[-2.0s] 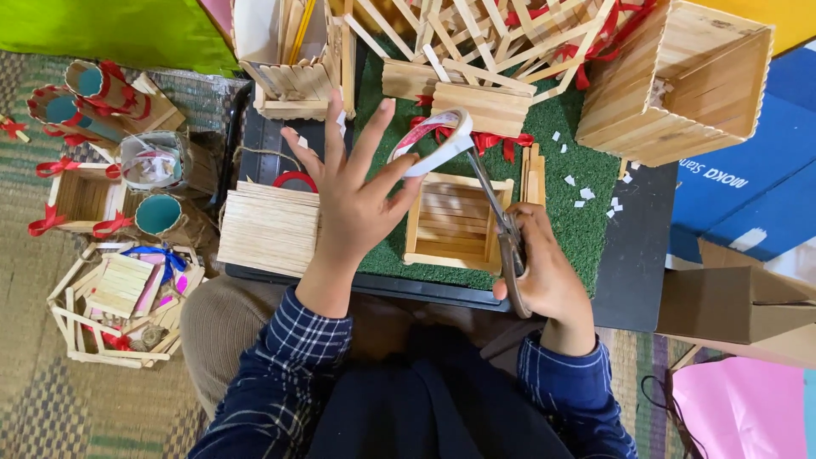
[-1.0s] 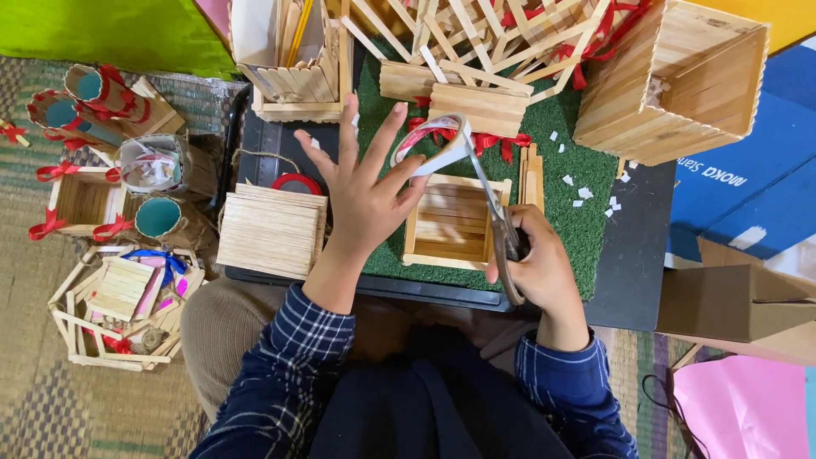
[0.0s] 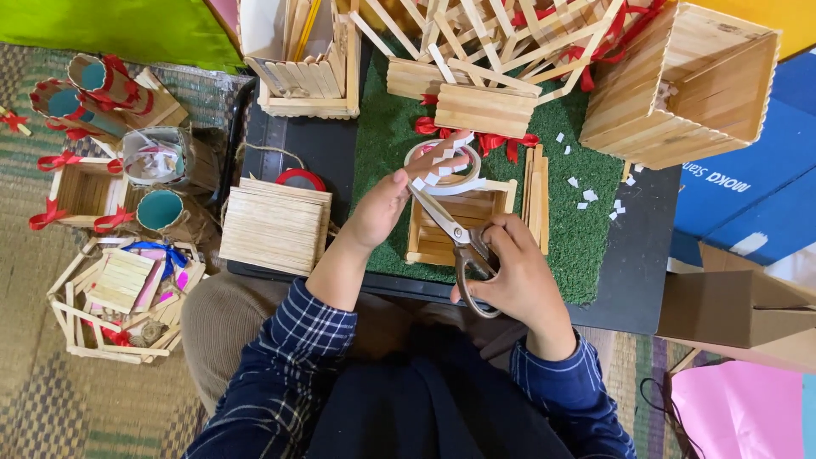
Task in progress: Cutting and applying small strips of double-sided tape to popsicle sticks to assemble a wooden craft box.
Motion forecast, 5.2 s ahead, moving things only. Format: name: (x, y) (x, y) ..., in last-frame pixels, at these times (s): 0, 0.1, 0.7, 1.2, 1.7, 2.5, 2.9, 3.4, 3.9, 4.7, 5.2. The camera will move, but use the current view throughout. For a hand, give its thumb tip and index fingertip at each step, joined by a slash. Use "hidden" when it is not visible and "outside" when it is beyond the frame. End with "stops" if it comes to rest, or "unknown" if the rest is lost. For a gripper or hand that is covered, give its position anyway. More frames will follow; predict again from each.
white double-sided tape roll: (442, 167) (442, 168) (439, 169) (441, 169) (439, 168) (430, 146) (432, 133) (446, 143) (436, 137) (420, 146) (420, 146)
metal scissors: (462, 238) (461, 241) (468, 265) (471, 276) (466, 271) (535, 217) (507, 217) (504, 218) (508, 213) (495, 225) (465, 248)
bunch of small white tape squares: (441, 162) (441, 162) (445, 181) (443, 184) (419, 149) (347, 132) (315, 125) (332, 139) (330, 140) (364, 117) (405, 143)
left hand: (400, 171)/(470, 161) (415, 184)/(469, 175) (421, 224)/(465, 234) (416, 239)/(451, 253) (414, 196)/(454, 148) (419, 147)/(412, 148) (413, 144)/(411, 146) (427, 165)/(431, 159) (426, 154)/(426, 150) (340, 149)/(329, 78) (405, 203)/(382, 102)
right hand: (442, 292)/(483, 247) (442, 303)/(482, 249) (470, 351)/(486, 271) (482, 362)/(489, 281) (478, 351)/(489, 273) (497, 284)/(526, 230) (474, 284)/(510, 229) (475, 294)/(503, 229) (474, 271)/(513, 229) (470, 282)/(508, 240) (455, 312)/(489, 258)

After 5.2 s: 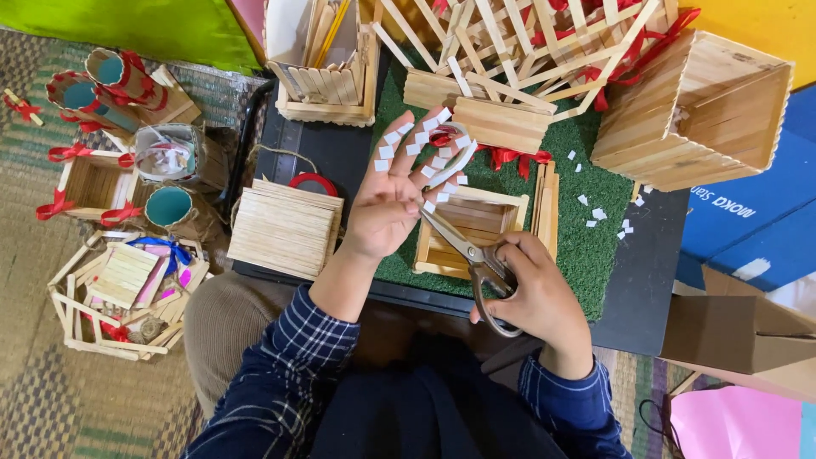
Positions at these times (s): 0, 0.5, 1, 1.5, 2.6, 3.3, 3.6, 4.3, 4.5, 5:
white double-sided tape roll: (440, 153) (441, 153) (441, 153) (441, 153) (441, 153) (441, 153) (441, 153) (417, 149) (402, 144) (400, 150)
metal scissors: (476, 255) (483, 286) (494, 298) (504, 308) (528, 296) (603, 242) stops
bunch of small white tape squares: (426, 149) (450, 202) (470, 219) (486, 237) (410, 145) (401, 128) (382, 123) (374, 118) (370, 115) (413, 120)
left hand: (422, 207)/(407, 108) (433, 246)/(459, 185) (435, 263)/(474, 227) (440, 276)/(500, 250) (426, 203)/(398, 134) (415, 161)/(407, 108) (384, 144)/(382, 101) (345, 136)/(355, 87) (346, 142)/(351, 90) (408, 147)/(409, 94)
right hand: (461, 319)/(497, 267) (492, 372)/(500, 304) (498, 373)/(511, 304) (505, 372)/(527, 313) (516, 370)/(542, 316) (592, 269)/(626, 259) (528, 221)/(515, 193) (448, 168)/(437, 158) (433, 168)/(423, 157) (544, 221)/(575, 193)

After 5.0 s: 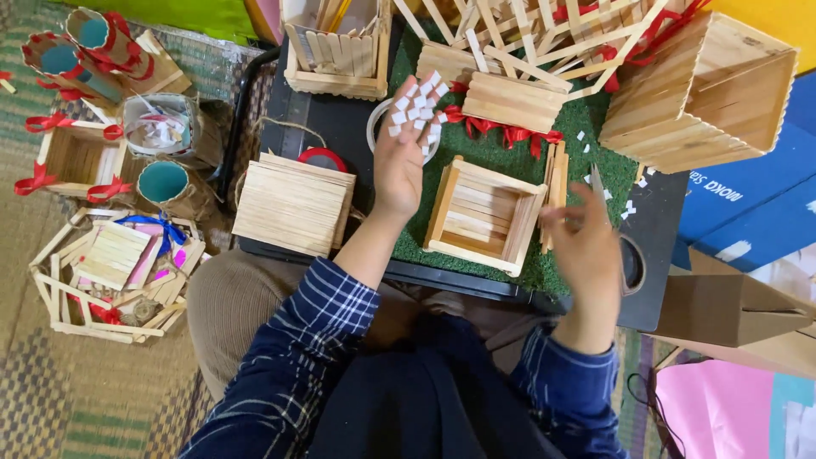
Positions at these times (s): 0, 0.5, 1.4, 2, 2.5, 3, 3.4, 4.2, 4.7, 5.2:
shallow square popsicle-stick box: (485, 215) (494, 198) (502, 201) stops
wooden popsicle stick: hidden hidden (561, 187) (604, 208) (488, 236) (475, 227) (485, 247) (472, 221) (445, 220) (456, 243)
bunch of small white tape squares: (420, 107) (435, 123) (453, 143) (454, 144) (488, 169) (483, 170) (516, 209) (473, 183) (449, 162) (477, 202)
left hand: (414, 135)/(415, 79) (444, 153)/(443, 95) (431, 162)/(444, 108) (430, 162)/(444, 104) (480, 219)/(488, 130) (485, 226)/(458, 118) (502, 253)/(524, 169) (476, 212)/(504, 151) (463, 209)/(428, 127) (480, 236)/(467, 196)
right hand: (545, 214)/(576, 186) (524, 204)/(551, 184) (563, 208)/(564, 205) (616, 202)/(614, 196) (486, 236)/(494, 225) (524, 226)/(514, 220) (529, 223)/(522, 225) (553, 245)/(546, 244) (500, 240)/(496, 241) (493, 236)/(496, 242)

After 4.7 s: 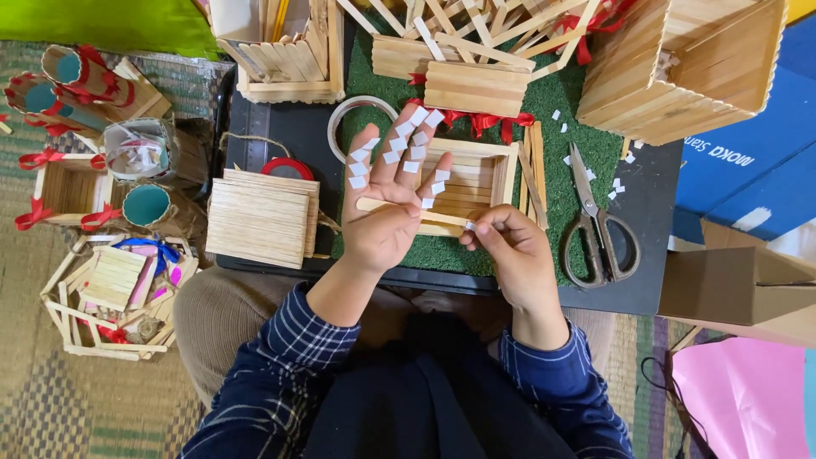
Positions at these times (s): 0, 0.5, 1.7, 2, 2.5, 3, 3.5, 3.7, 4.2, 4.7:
wooden popsicle stick: (414, 213) (426, 237) hidden hidden hidden (535, 188) (456, 200) (443, 192) (457, 209) (480, 228)
bunch of small white tape squares: (402, 153) (430, 195) (464, 249) (465, 247) (465, 249) (390, 166) (425, 186) (416, 183) (428, 197) (431, 196)
left hand: (427, 200)/(368, 119) (444, 228)/(410, 191) (468, 236)/(510, 214) (485, 245)/(484, 216) (493, 287)/(499, 222) (447, 202)/(351, 150) (473, 207)/(421, 135) (465, 195)/(402, 127) (475, 216)/(417, 152) (483, 236)/(454, 191)
right hand: (481, 227)/(478, 227) (474, 223)/(478, 228) (494, 217)/(491, 221) (497, 230)/(497, 240) (468, 294)/(471, 303) (598, 216)/(652, 206) (524, 215)/(561, 195) (543, 214)/(545, 208) (519, 215)/(519, 218) (519, 209)/(524, 219)

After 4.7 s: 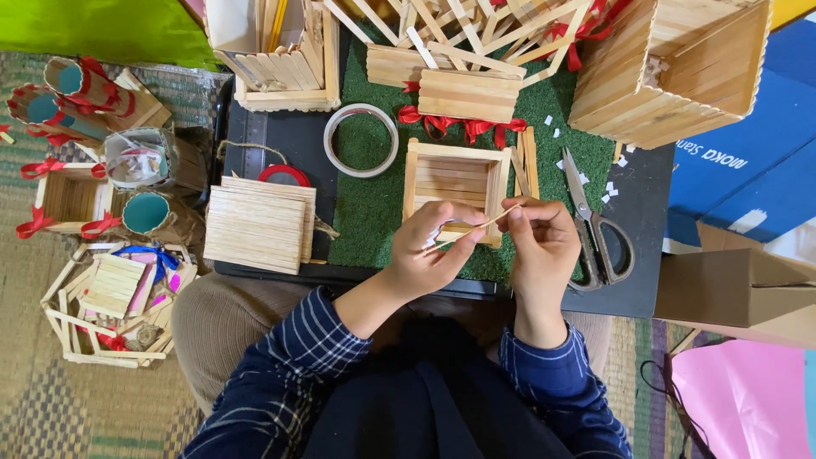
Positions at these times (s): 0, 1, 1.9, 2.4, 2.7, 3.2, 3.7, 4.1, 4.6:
wooden popsicle stick: (474, 228) (449, 210) (450, 214) (449, 215) (453, 220) (458, 221) (448, 215) (458, 224) (450, 213)
bunch of small white tape squares: (425, 197) (432, 195) (441, 204) (442, 204) hidden hidden hidden hidden hidden
left hand: (478, 235)/(445, 191) (460, 209)/(420, 148) (465, 205)/(437, 159) (464, 208)/(441, 164) (466, 212)/(456, 177) (470, 213)/(465, 184) (462, 204)/(450, 168) (469, 216)/(479, 196) (460, 202)/(450, 168)
right hand: (514, 209)/(519, 218) (495, 207)/(500, 199) (497, 199)/(494, 194) stops

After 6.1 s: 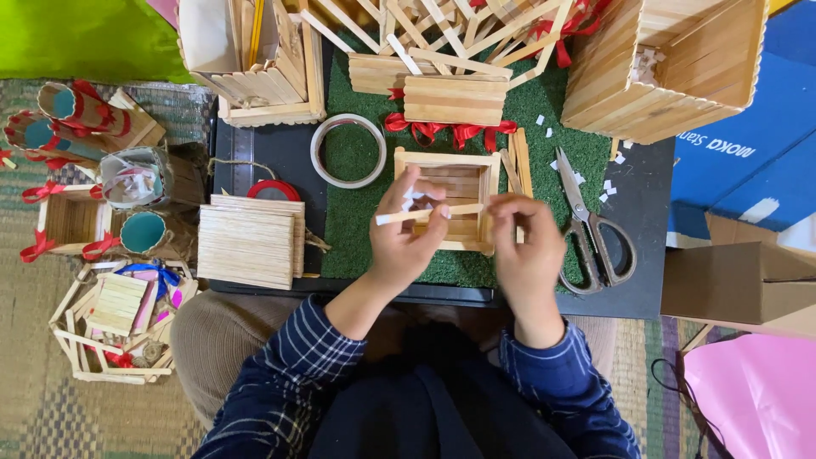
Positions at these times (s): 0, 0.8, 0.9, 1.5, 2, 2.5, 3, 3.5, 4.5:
wooden popsicle stick: (432, 213) (447, 206) (447, 209) (479, 229) (484, 229) (421, 238) (420, 237) (429, 243) (443, 265)
bunch of small white tape squares: (412, 199) (435, 180) (443, 184) (458, 209) (433, 202) (414, 203) (427, 195) (429, 215) hidden
left hand: (444, 210)/(412, 161) (459, 217)/(434, 133) (457, 222)/(450, 145) (464, 246)/(489, 188) (475, 235)/(428, 158) (451, 225)/(404, 155) (456, 238)/(438, 158) (458, 221)/(440, 175) (478, 234)/(482, 235)
right hand: (502, 206)/(495, 206) (597, 157)/(590, 140) (590, 158)/(586, 146) (511, 204)/(511, 193) (545, 191)/(553, 180) (485, 218)/(495, 201) (480, 247)/(487, 246) (485, 209)/(482, 195) (485, 211)/(479, 199)

